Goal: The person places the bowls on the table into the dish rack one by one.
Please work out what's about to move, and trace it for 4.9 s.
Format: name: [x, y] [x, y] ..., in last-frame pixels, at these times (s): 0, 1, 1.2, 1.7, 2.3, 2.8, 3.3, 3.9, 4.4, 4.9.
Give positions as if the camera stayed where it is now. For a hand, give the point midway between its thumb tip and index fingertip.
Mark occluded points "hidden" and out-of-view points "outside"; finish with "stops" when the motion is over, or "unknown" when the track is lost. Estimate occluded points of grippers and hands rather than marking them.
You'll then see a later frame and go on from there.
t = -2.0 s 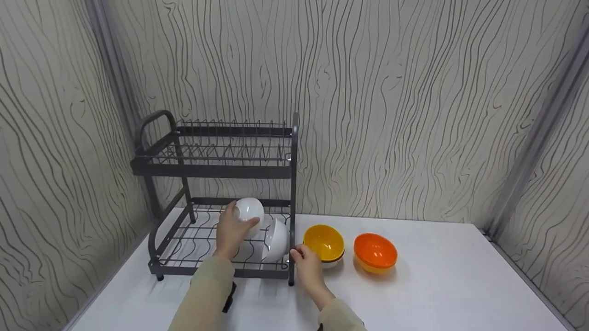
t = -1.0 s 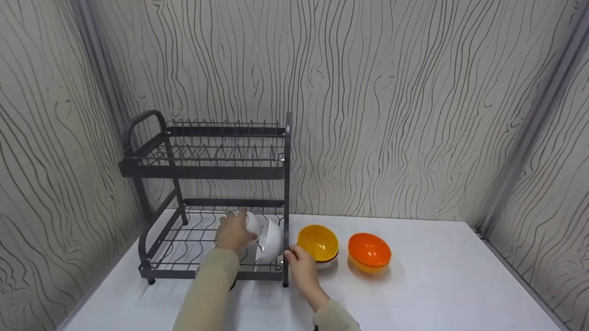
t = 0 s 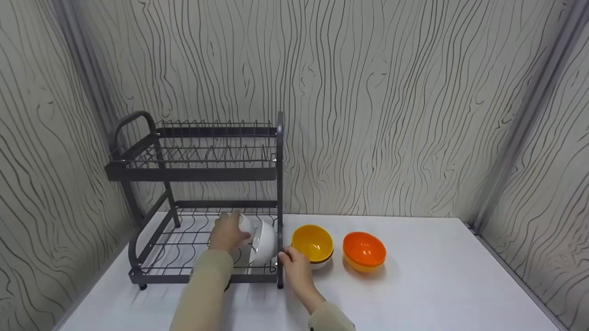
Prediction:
left hand: [252, 231] [252, 229] [252, 228] [255, 234] [260, 257] [262, 277] [260, 283] stops
right hand: [286, 261] [286, 261] [286, 262] [304, 261] [312, 268] [312, 271] [314, 269] [320, 267] stops

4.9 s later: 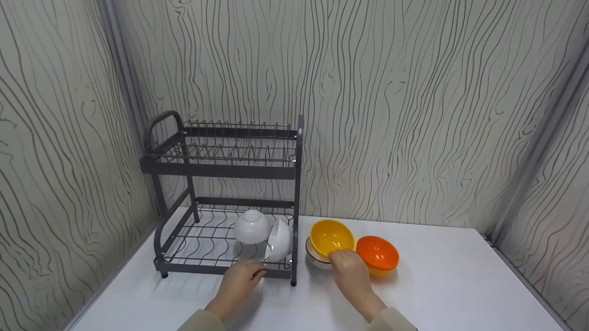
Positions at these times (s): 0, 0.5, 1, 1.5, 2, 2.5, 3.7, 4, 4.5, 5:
yellow plastic bowl: [332, 238] [327, 238] [317, 238] [305, 246] [305, 249] [299, 247] [307, 259] [305, 260] [295, 260] [279, 247]
left hand: [273, 279] [275, 279] [295, 271] [294, 258] [295, 262] [291, 262] [297, 272] [294, 272] [284, 272] [255, 264]
right hand: [335, 265] [331, 267] [322, 270] [312, 276] [313, 280] [334, 257] [332, 253] [330, 256] [319, 256] [305, 245]

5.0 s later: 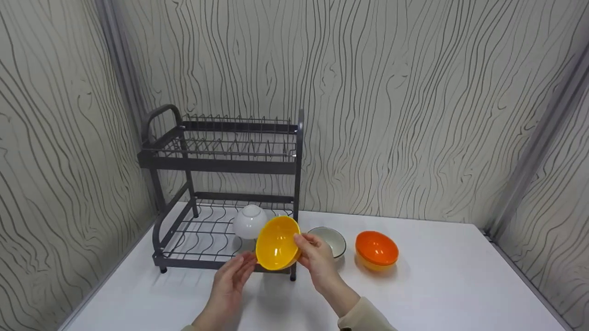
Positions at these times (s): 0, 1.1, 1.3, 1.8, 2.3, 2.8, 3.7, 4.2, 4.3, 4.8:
yellow plastic bowl: [279, 243] [260, 229] [258, 227] [254, 226] [253, 225] [254, 224] [256, 223] [261, 224] stops
left hand: [255, 259] [238, 267] stops
right hand: [305, 241] [265, 227] [261, 228] [258, 231] [260, 228] [261, 228] [264, 233] [263, 234] [262, 233] [255, 235]

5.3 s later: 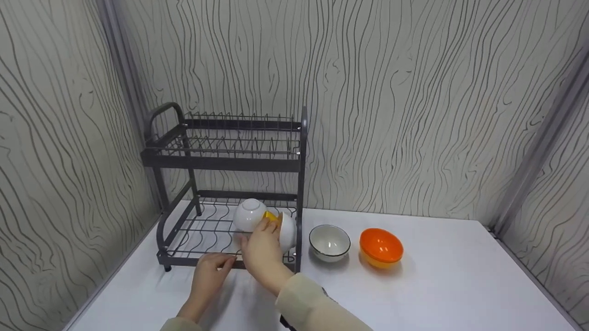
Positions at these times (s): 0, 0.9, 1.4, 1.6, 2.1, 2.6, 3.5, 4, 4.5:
yellow plastic bowl: [270, 221] [266, 233] stops
right hand: [262, 234] [314, 241] [369, 249] [380, 257] [381, 269] [382, 271] [382, 267] [388, 263] [386, 262]

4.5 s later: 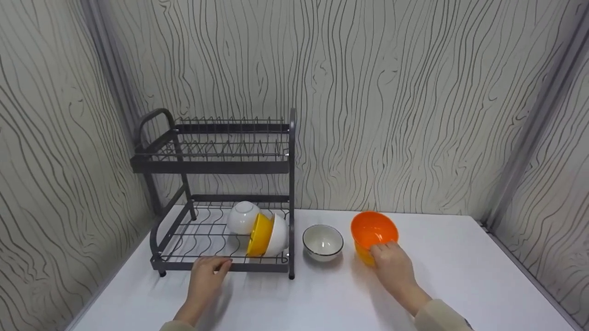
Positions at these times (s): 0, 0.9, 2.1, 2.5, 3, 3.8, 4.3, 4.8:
orange plastic bowl: [375, 232] [353, 233] [316, 255] [302, 254] [255, 237] [219, 227] [203, 217] [199, 214]
left hand: [239, 268] [299, 266] [309, 266] [294, 267] [248, 255] [213, 246] [201, 233] [198, 229]
right hand: [379, 259] [360, 264] [325, 289] [312, 285] [325, 258] [298, 250] stops

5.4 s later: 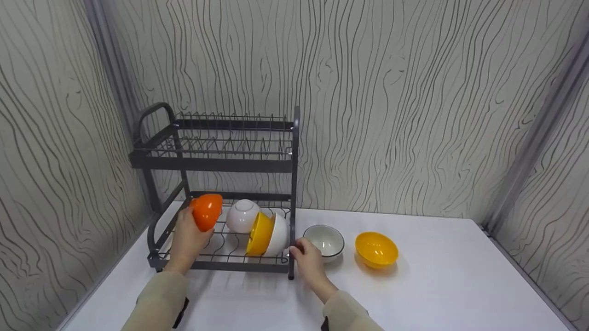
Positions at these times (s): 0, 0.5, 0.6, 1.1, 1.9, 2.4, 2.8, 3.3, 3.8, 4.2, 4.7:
orange plastic bowl: [207, 211] [208, 221] [208, 221] [214, 220] [225, 219] stops
left hand: [211, 226] [212, 233] [212, 232] [223, 232] [229, 228] [229, 228] [229, 226] [229, 229] [232, 232] [234, 241] [239, 248]
right hand: [297, 255] [297, 254] [296, 255] [296, 255] [296, 254] [296, 255] [296, 255] [296, 254] [297, 256] [309, 263] [361, 262]

